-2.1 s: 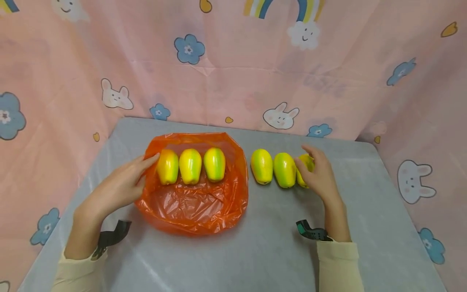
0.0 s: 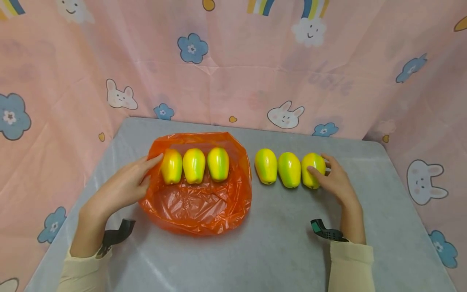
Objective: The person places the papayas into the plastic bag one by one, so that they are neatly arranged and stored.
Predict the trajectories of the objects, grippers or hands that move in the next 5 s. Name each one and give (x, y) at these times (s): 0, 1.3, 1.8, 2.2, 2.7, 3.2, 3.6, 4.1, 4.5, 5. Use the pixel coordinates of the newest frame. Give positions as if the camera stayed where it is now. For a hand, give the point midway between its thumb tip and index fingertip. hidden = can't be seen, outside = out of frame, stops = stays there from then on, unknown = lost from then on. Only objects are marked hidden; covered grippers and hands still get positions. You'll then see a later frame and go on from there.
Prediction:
yellow-green papaya: (313, 170) (315, 159) (301, 157) (277, 157) (248, 162) (221, 169) (203, 175) (186, 185) (175, 195) (172, 200)
right hand: (321, 160) (326, 150) (311, 148) (287, 150) (257, 155) (231, 161) (212, 167) (196, 176) (185, 185) (180, 191)

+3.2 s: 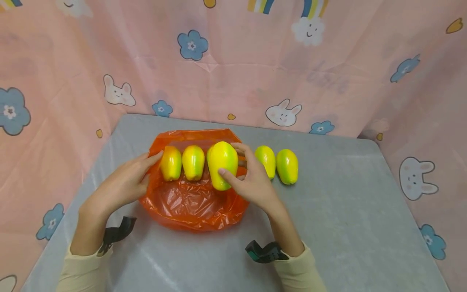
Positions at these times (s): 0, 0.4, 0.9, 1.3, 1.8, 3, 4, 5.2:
yellow-green papaya: (223, 165) (205, 171) (187, 181) (176, 191) (173, 196) stops
right hand: (232, 158) (213, 164) (196, 172) (185, 182) (180, 188) (180, 189) (187, 184) (253, 156)

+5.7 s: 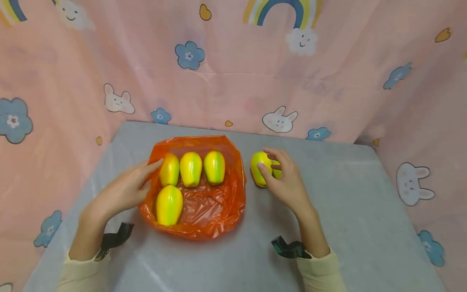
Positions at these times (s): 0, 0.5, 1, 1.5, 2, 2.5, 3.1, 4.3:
right hand: (268, 158) (287, 158) (287, 162) (289, 163) (290, 165) (292, 164) (291, 162) (292, 157)

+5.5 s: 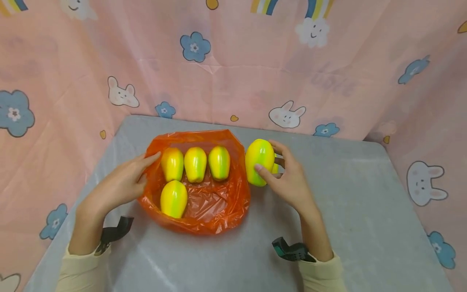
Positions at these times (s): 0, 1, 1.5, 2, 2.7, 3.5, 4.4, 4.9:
yellow-green papaya: (260, 162) (218, 175) (202, 190) (197, 197) stops
right hand: (267, 156) (225, 168) (208, 182) (203, 188) (201, 190) (203, 189) (248, 156) (274, 150)

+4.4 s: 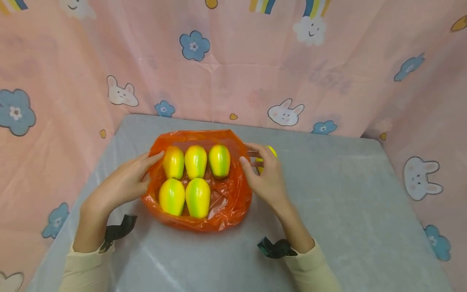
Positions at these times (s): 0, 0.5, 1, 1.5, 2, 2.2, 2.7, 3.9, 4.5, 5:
yellow-green papaya: (266, 162) (266, 162) (266, 162) (264, 163) (265, 164) (265, 164) (268, 161) (228, 173) (219, 187) (220, 193)
right hand: (248, 153) (274, 147) (269, 153) (271, 156) (271, 158) (272, 157) (276, 154) (233, 167) (225, 179) (226, 185)

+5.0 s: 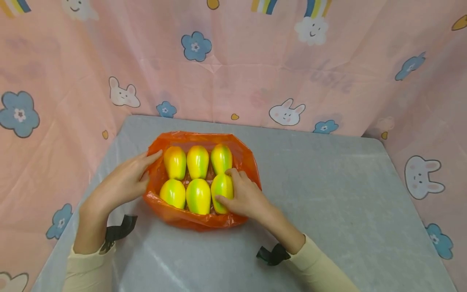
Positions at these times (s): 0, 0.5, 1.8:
right hand: (228, 185) (229, 188) (244, 167)

